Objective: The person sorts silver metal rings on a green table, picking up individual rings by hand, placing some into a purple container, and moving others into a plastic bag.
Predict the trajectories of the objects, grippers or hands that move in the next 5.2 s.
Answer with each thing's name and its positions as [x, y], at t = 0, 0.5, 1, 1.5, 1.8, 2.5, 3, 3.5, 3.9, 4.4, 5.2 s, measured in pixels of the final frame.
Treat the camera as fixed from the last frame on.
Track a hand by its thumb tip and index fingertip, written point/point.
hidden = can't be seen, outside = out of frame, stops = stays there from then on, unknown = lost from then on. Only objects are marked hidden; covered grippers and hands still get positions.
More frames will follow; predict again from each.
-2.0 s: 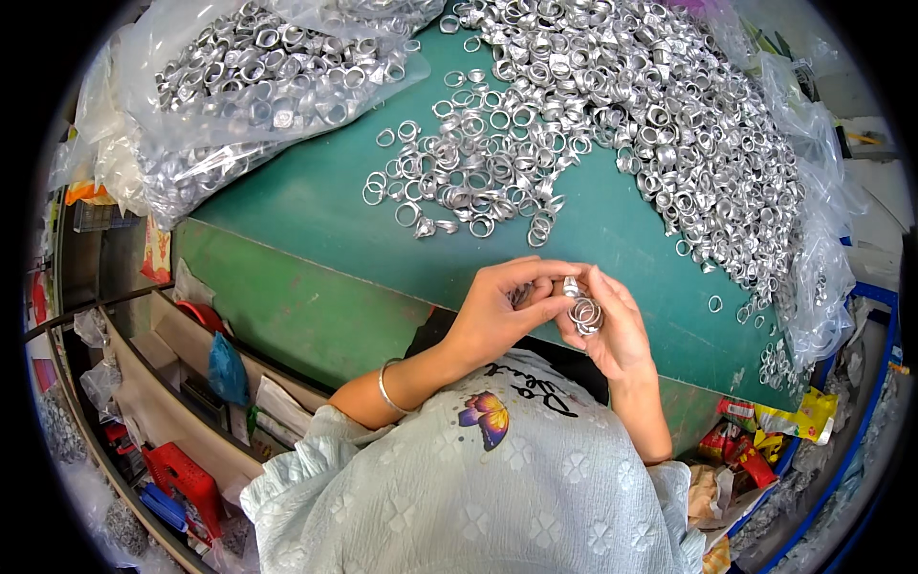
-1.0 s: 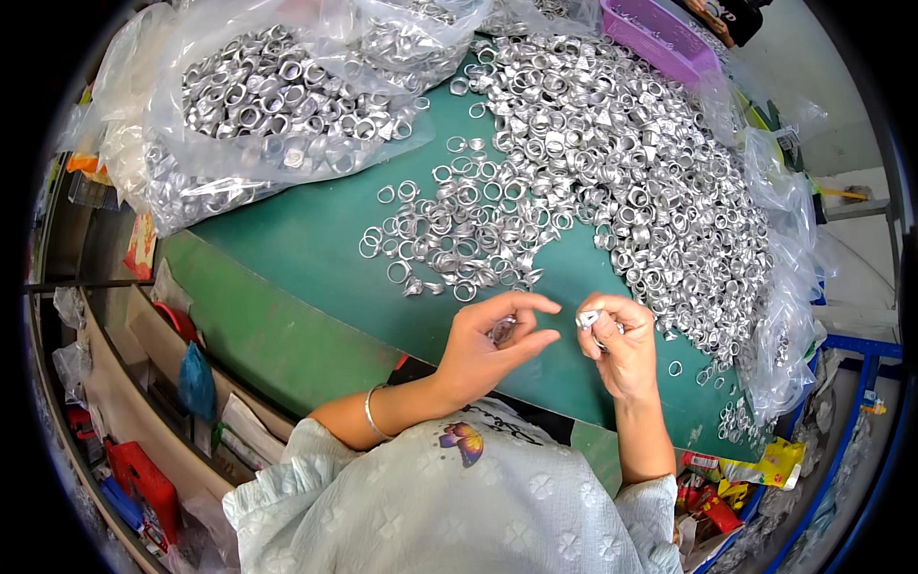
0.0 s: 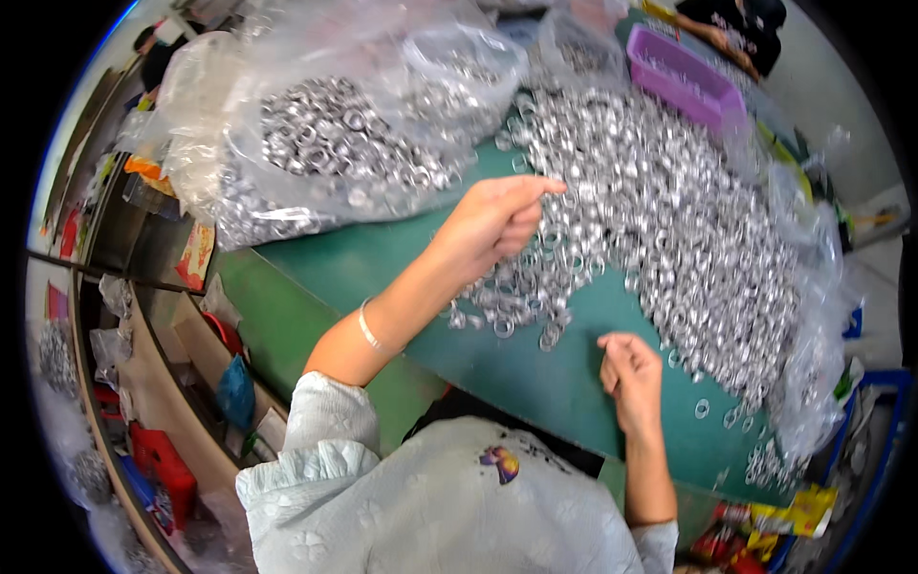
handful of silver rings: [527, 341] [521, 369] [521, 376] [528, 390] [520, 381] [531, 376] [539, 372] [520, 363] [529, 373] [539, 384] [539, 392]
small bunch of silver rings: hidden hidden [601, 382] [582, 413] [614, 380] [614, 385] [615, 389] [617, 370] [606, 383] [590, 401] [583, 407]
silver ring: hidden hidden [586, 348] [578, 389] [564, 374] hidden hidden hidden hidden hidden hidden
silver ring: hidden hidden hidden hidden hidden [608, 312] [583, 362] [532, 357] hidden hidden hidden
left hand: [539, 183]/[557, 189] [548, 366]/[562, 349] [556, 386]/[565, 346] [566, 407]/[580, 372] [556, 393]/[565, 366] [564, 220]/[575, 192] [579, 381]/[593, 345] [542, 366]/[559, 357] [539, 369]/[554, 375] [577, 394]/[587, 358] [576, 399]/[587, 365]
right hand: [610, 343]/[601, 343] [591, 319]/[596, 305] [593, 349]/[584, 359] [576, 390]/[565, 382] [585, 366]/[585, 351] [612, 319]/[603, 321] [593, 373]/[584, 363] [583, 356]/[592, 337] [565, 337]/[572, 334] [594, 363]/[578, 371] [586, 380]/[576, 383]

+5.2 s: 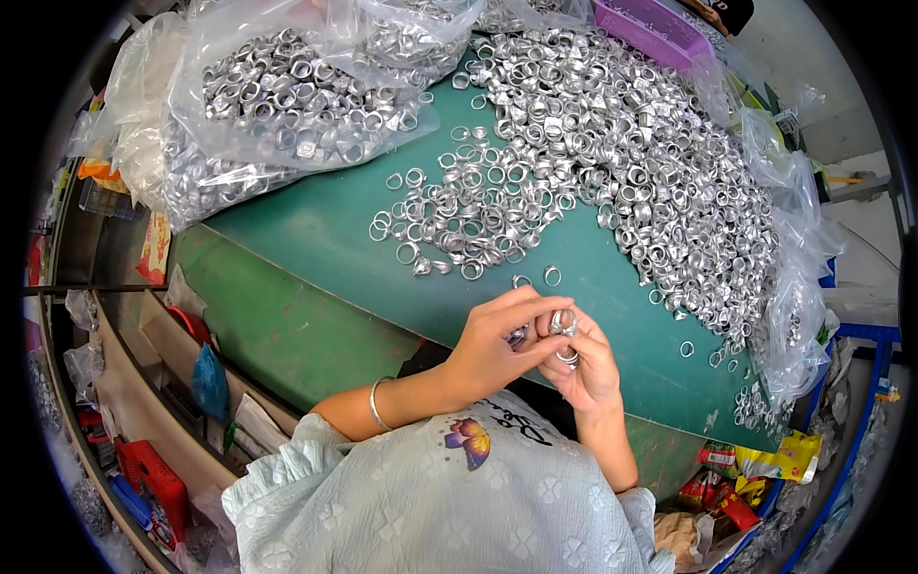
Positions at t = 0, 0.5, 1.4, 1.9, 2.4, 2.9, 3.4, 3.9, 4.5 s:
handful of silver rings: [518, 336] [514, 321] [512, 321] [509, 334] [489, 328] [501, 324] [500, 327] [498, 328] [504, 334]
small bunch of silver rings: [567, 349] [565, 350] [567, 345] [563, 352] [579, 301] [580, 330] [576, 334] stops
silver ring: [552, 276] [552, 276] [552, 276] [552, 276] [552, 276] [552, 314] [549, 321] stops
left hand: [559, 341]/[568, 302] [555, 326]/[566, 302] [552, 325]/[561, 296] [546, 342]/[557, 310] [521, 326]/[528, 310] [536, 329]/[543, 309] [535, 333]/[542, 316] [535, 341]/[540, 307] [547, 361]/[543, 283]
right hand: [568, 320]/[557, 324] [568, 313]/[552, 317] [574, 307]/[561, 313] [568, 315]/[547, 319] [555, 287]/[570, 272] [546, 332]/[551, 300] [540, 340]/[545, 307] stops

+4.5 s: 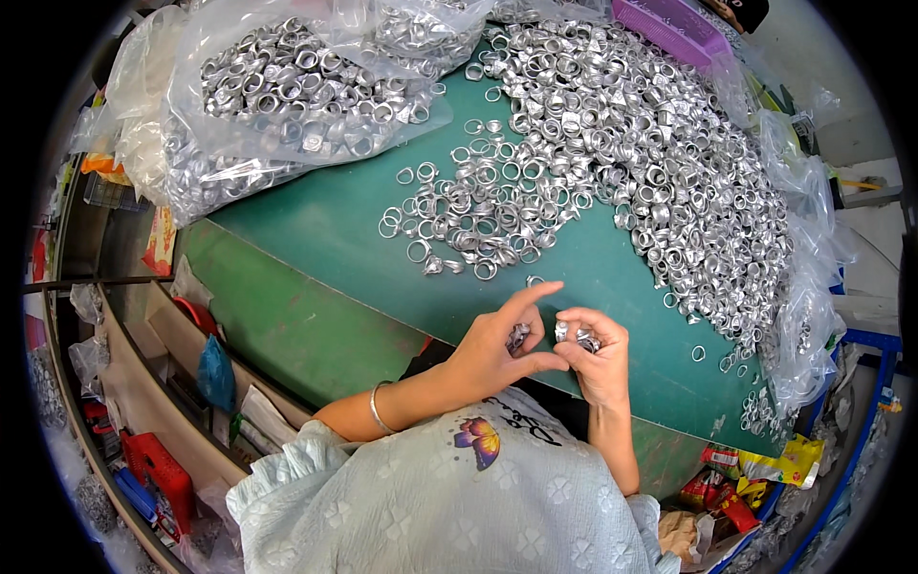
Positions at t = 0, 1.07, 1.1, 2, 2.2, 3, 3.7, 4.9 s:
small bunch of silver rings: [587, 339] [594, 346] [594, 346] [592, 352] [595, 352] [589, 357] hidden [602, 354]
silver ring: [561, 331] [564, 318] [564, 319] [568, 326] [569, 326] [566, 330] [734, 383] hidden
silver ring: [535, 281] [535, 281] [535, 281] [535, 281] [535, 281] [535, 281] [535, 281] [586, 340]
left hand: [560, 365]/[559, 286] [547, 304]/[559, 321] [547, 305]/[559, 322] [554, 315]/[566, 328] [557, 314]/[568, 326] [550, 322]/[557, 335] [544, 310]/[555, 314] [569, 349]/[578, 331]
right hand: [551, 347]/[558, 315] [561, 333]/[566, 301] [561, 334]/[566, 302] [564, 340]/[566, 312] [565, 339]/[569, 313] [559, 343]/[565, 313] [733, 382]/[731, 379] [561, 356]/[581, 325]

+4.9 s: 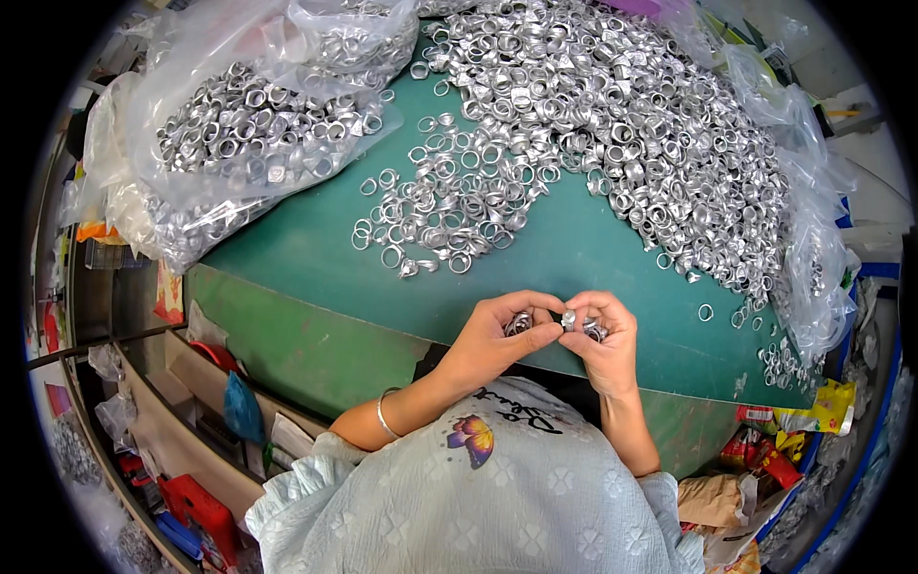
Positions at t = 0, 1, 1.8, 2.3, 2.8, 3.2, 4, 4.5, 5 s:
handful of silver rings: [518, 324] [495, 321] [493, 317] [492, 315] [491, 306] [503, 311] [492, 299] [481, 289] [467, 282]
small bunch of silver rings: [594, 330] [575, 328] [574, 328] [600, 271] [588, 262] [570, 316] [632, 316] [599, 273] [556, 223]
silver ring: [568, 319] [588, 295] [557, 305] hidden hidden hidden hidden hidden hidden
silver ring: hidden hidden hidden hidden [558, 244] [553, 291] [531, 280] [514, 267] [501, 255]
silver ring: hidden hidden hidden hidden hidden hidden [622, 284] [487, 120] hidden
left hand: [555, 330]/[563, 310] [533, 318]/[537, 301] [543, 301]/[557, 310] [534, 305]/[531, 285] [525, 295]/[526, 269] [547, 312]/[552, 272] [536, 300]/[536, 265] [522, 287]/[512, 255] [507, 276]/[497, 238]
right hand: [552, 339]/[567, 303] [612, 286]/[583, 282] [593, 294]/[577, 284] [568, 256]/[560, 248] [563, 245]/[550, 242] [563, 290]/[537, 291] [627, 281]/[606, 278] [493, 106]/[482, 126] [528, 162]/[505, 183]

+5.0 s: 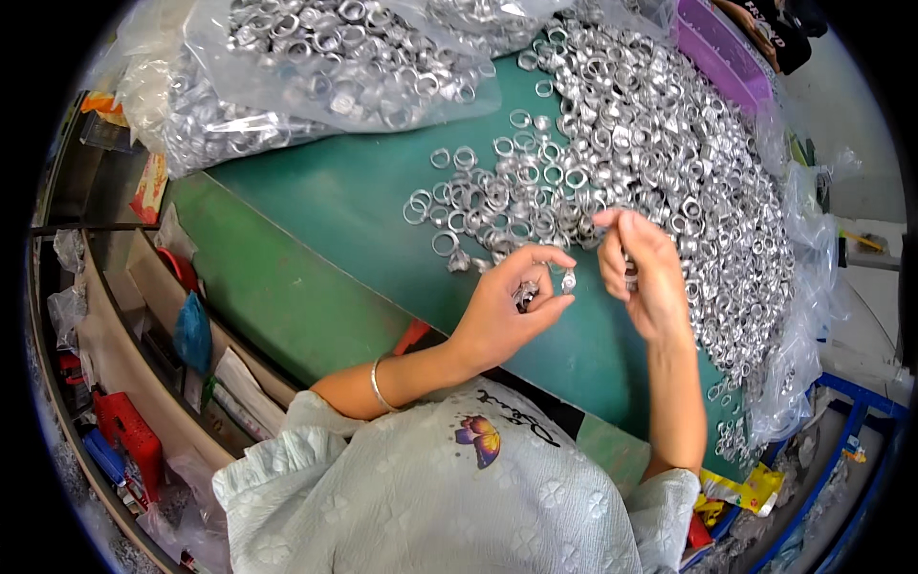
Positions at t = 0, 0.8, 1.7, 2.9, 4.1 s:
handful of silver rings: [525, 294] [548, 329] [549, 327] [572, 328] hidden
small bunch of silver rings: [630, 273] [595, 358] [596, 356] [608, 364] hidden
left hand: [566, 303]/[571, 264] [582, 347]/[593, 313] [587, 352]/[602, 302] [606, 339]/[616, 309] [556, 302]/[571, 299]
right hand: [628, 208]/[596, 215] [608, 311]/[579, 316] [625, 305]/[586, 317] [630, 321]/[593, 318] [611, 268]/[619, 253]

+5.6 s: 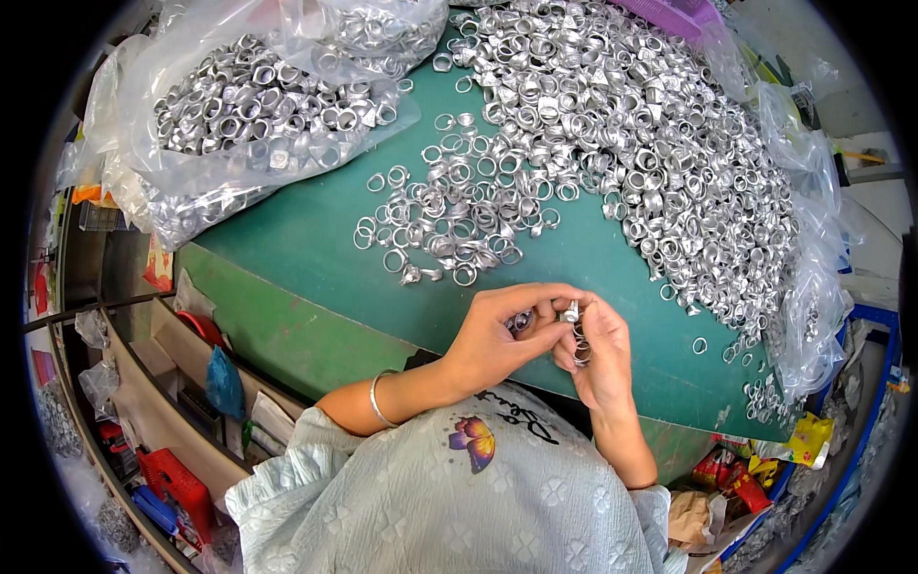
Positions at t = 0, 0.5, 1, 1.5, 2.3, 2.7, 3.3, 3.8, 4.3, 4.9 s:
handful of silver rings: [519, 321] [501, 299] [499, 329] [515, 304] [540, 263] [533, 320] [524, 322] [501, 324] [503, 298] [516, 307]
small bunch of silver rings: [579, 344] [588, 340] [595, 335] [593, 341] [617, 347] [600, 356] [599, 336] [589, 270] [587, 311] [576, 337]
silver ring: [571, 311] [526, 285] [536, 283] [535, 282] hidden hidden hidden hidden hidden hidden
silver ring: [549, 218] [549, 218] [572, 286] [574, 295] [614, 298] [590, 322] [577, 308] hidden hidden hidden
silver ring: hidden hidden hidden hidden hidden hidden hidden hidden [571, 268] [561, 295]
left hand: [565, 328]/[576, 292] [535, 297]/[534, 272] [523, 287]/[551, 288] [536, 290]/[550, 272] [588, 284]/[597, 248] [577, 338]/[588, 305] [568, 331]/[580, 295] [536, 320]/[546, 301] [538, 298]/[539, 258] [556, 317]/[560, 271]
right hand: [597, 299]/[558, 308] [561, 240]/[568, 221] [597, 277]/[574, 298] [595, 287]/[574, 304] [628, 293]/[607, 311] [598, 320]/[580, 326] [643, 298]/[594, 289] [559, 253]/[568, 236] [587, 259]/[557, 263] [584, 287]/[550, 291]

